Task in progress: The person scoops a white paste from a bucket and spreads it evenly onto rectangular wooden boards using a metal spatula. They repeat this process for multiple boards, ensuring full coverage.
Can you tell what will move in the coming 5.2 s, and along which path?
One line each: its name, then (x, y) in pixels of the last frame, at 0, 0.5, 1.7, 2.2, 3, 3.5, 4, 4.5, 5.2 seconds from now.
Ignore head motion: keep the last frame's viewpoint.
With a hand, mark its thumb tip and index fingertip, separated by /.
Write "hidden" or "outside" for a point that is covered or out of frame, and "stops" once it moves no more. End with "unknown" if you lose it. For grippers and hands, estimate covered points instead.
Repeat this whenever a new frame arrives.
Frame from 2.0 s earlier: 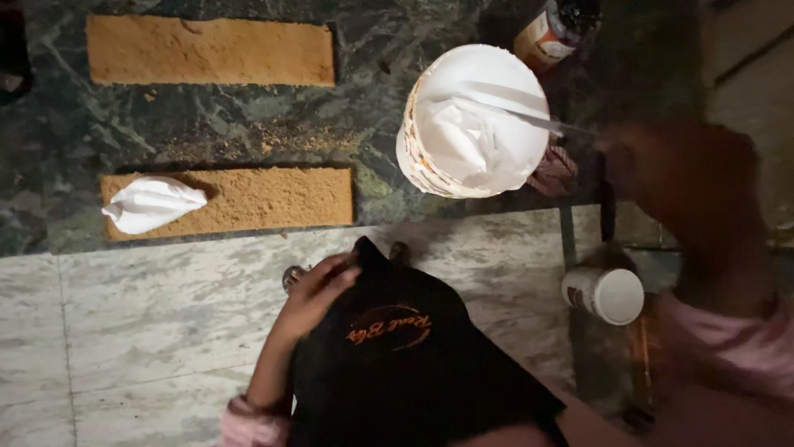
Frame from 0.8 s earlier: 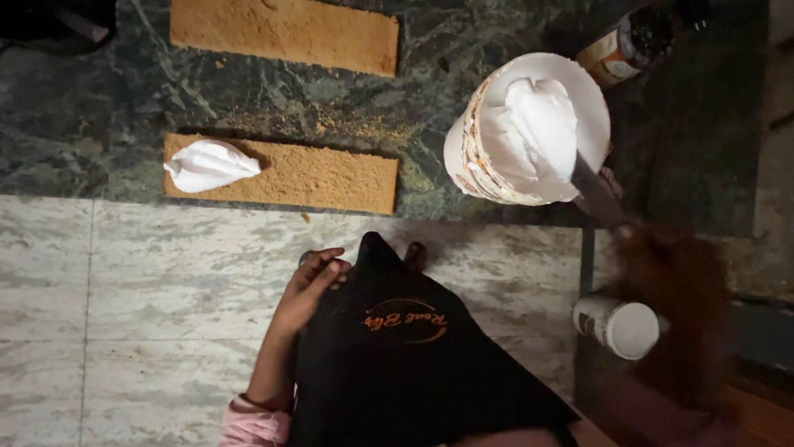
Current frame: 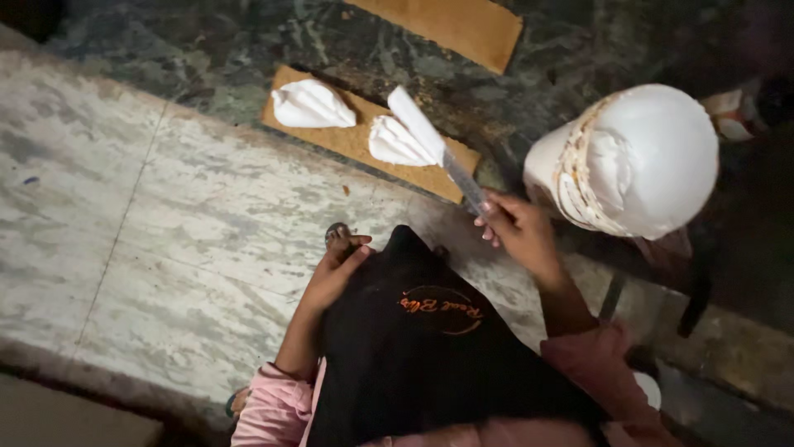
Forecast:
long metal spatula: (449, 164) (729, 200) (483, 190) (556, 227) (677, 289) (648, 346) (547, 307) (549, 303) (548, 289)
rectangular sponge cake strip with cream: (370, 134) (370, 134) (370, 134) (370, 134) (370, 134) (370, 134) (370, 134) (493, 198) (491, 204)
left hand: (365, 251)/(368, 243) (422, 248)/(428, 234) (371, 242)/(380, 235) (364, 240)/(373, 235) (382, 235)/(382, 227) (341, 188)/(342, 180) (394, 173)/(394, 186) (407, 146)/(432, 160) (401, 159)/(412, 158)
right hand: (490, 210)/(482, 192) (781, 246)/outside (514, 246)/(518, 222) (581, 267)/(588, 251) (642, 336)/(634, 317) (585, 391)/(595, 377) (514, 358)/(530, 343) (511, 350)/(525, 334) (516, 342)/(528, 327)

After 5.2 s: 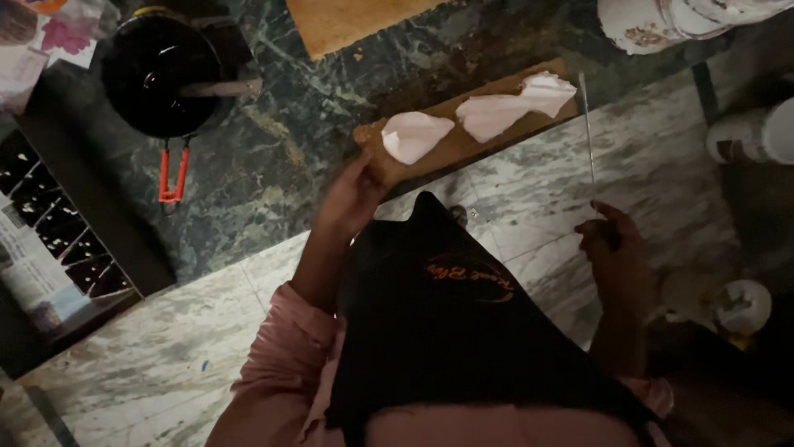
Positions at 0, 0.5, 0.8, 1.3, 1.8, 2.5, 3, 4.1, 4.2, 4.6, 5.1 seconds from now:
long metal spatula: (589, 155) (591, 155) (591, 149) (586, 164) (531, 152) (478, 185) (503, 178) (487, 178) (512, 166) (535, 161) (569, 138)
rectangular sponge cake strip with cream: (465, 127) (474, 128) (474, 127) (463, 133) (491, 121) stops
left hand: (366, 151)/(378, 142) (392, 113)/(404, 105) (407, 104)/(424, 101) (363, 168)/(367, 152) (355, 188)/(357, 171) (355, 184)/(368, 180) (370, 189)/(380, 186) (360, 193)/(366, 186) (362, 193)/(366, 185) (352, 192)/(359, 183) (347, 189)/(354, 184)
right hand: (590, 226)/(595, 204) (589, 223)/(596, 201) (591, 220)/(595, 199) (584, 222)/(597, 201) (557, 197)/(557, 188) (515, 223)/(513, 214) (516, 227)/(521, 214) (520, 214)/(521, 196) (531, 209)/(536, 193) (552, 201)/(555, 192) (580, 172)/(589, 159)

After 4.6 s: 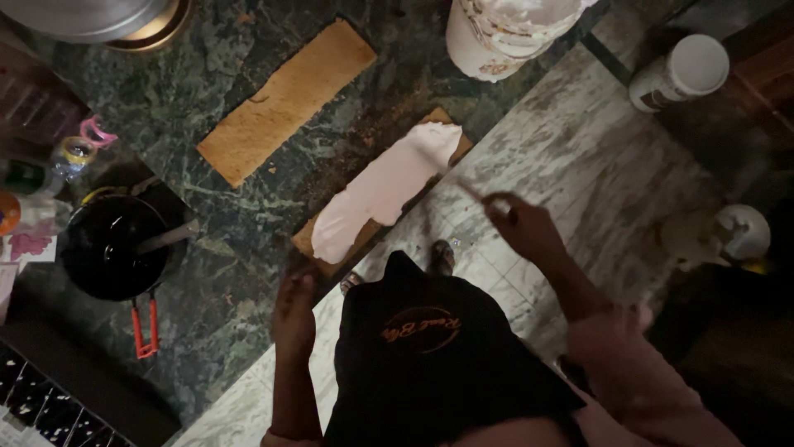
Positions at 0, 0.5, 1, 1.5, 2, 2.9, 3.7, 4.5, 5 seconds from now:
long metal spatula: (462, 183) (477, 155) (479, 175) (494, 152) (452, 190) (419, 227) (380, 245) (408, 259) (459, 194)
left hand: (307, 281)/(312, 269) (304, 279)/(309, 269) (303, 280)/(309, 270) (300, 278)/(307, 269) (301, 278)/(307, 268) (326, 272)/(331, 262) (315, 265)/(346, 261) (321, 265)/(345, 279) (320, 262)/(348, 279)
right hand: (491, 212)/(493, 202) (500, 181)/(503, 165) (506, 207)/(506, 196) (518, 188)/(522, 179) (491, 216)/(488, 207) (454, 250)/(455, 239) (422, 266)/(421, 254) (455, 272)/(452, 257) (489, 228)/(491, 215)

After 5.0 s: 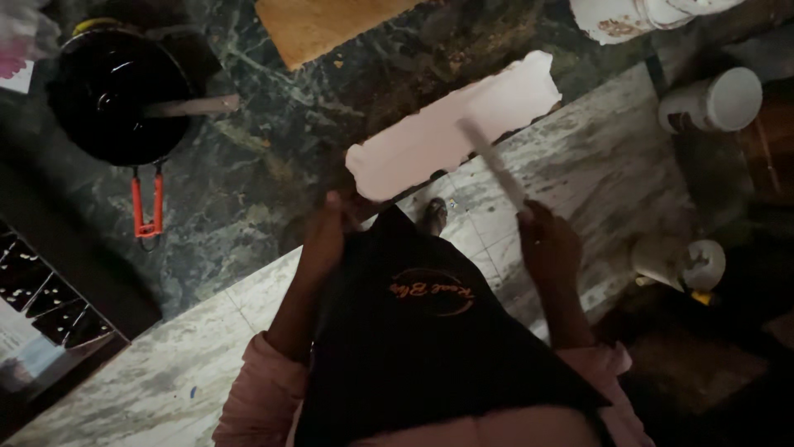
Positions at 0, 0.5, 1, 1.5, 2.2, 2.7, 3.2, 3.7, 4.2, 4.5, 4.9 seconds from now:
long metal spatula: (499, 171) (543, 140) (550, 113) (448, 184) (618, 26) (495, 79) (424, 97) (474, 137) (453, 168) (502, 149) (629, 111)
left hand: (332, 193)/(352, 220) (319, 194)/(343, 192) (307, 189)/(327, 214) (306, 189)/(323, 213) (336, 188)/(353, 197) (343, 190)/(358, 193) (340, 190)/(360, 195) (343, 190)/(361, 195) (341, 189)/(362, 196) (337, 189)/(360, 196) (334, 182)/(354, 186)
right hand: (516, 216)/(523, 203) (551, 184)/(557, 177) (566, 157)/(573, 146) (485, 211)/(482, 199) (683, 20)/(680, 18) (555, 73)/(544, 75) (490, 134)/(476, 114) (507, 181)/(501, 158) (484, 195)/(487, 187) (529, 190)/(532, 173) (668, 169)/(666, 159)

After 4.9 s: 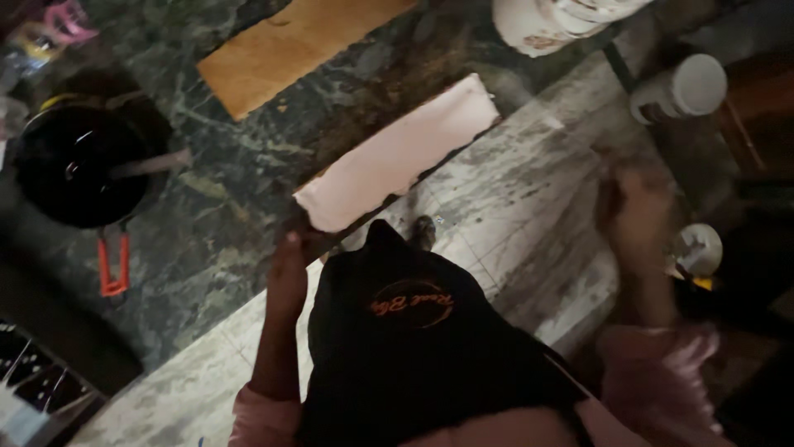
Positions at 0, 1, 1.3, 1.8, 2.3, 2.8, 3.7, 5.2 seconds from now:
long metal spatula: (558, 127) (433, 149) (372, 177) (410, 198) (390, 218) (371, 208) (493, 147) (471, 179)
left hand: (291, 235)/(314, 234) (291, 234)/(320, 236) (261, 242)/(309, 224) (268, 246)/(306, 225) (273, 244)/(311, 224) (248, 250)/(295, 236) (227, 276)/(250, 258) (265, 237)/(249, 219)
right hand: (605, 176)/(600, 167) (478, 113)/(466, 116) (405, 137)/(393, 146) (462, 219)/(462, 214) (446, 233)/(437, 227) (417, 228)/(405, 206) (509, 196)/(516, 174) (493, 216)/(500, 199)

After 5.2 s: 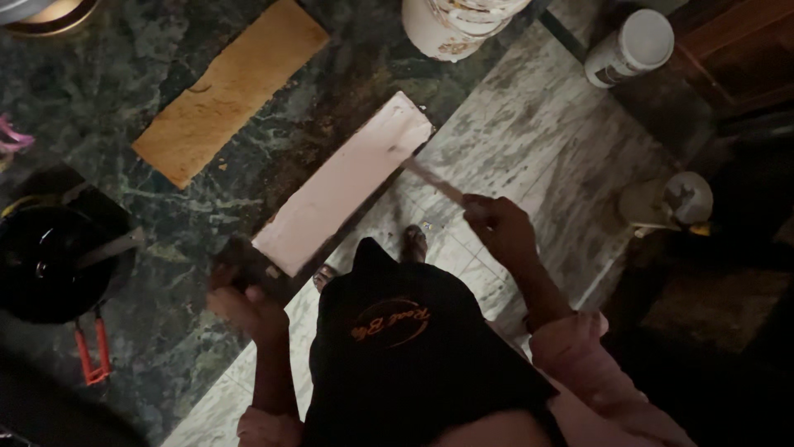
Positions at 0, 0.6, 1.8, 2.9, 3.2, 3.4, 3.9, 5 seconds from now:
long metal spatula: (440, 185) (427, 131) (359, 233) (362, 245) (341, 259) (373, 244) (454, 160) (474, 150)
left hand: (251, 285)/(234, 269) (255, 282)/(236, 265) (263, 279)/(246, 266) (262, 282)/(251, 267) (263, 281)/(253, 266) (263, 282)/(253, 267) (261, 289)/(251, 269) (257, 283)/(244, 269)
right hand: (470, 216)/(472, 198) (454, 166)/(454, 153) (409, 242)/(401, 225) (406, 259)/(401, 244) (391, 267)/(381, 250) (419, 263)/(412, 244) (480, 196)/(480, 175) (500, 183)/(502, 170)

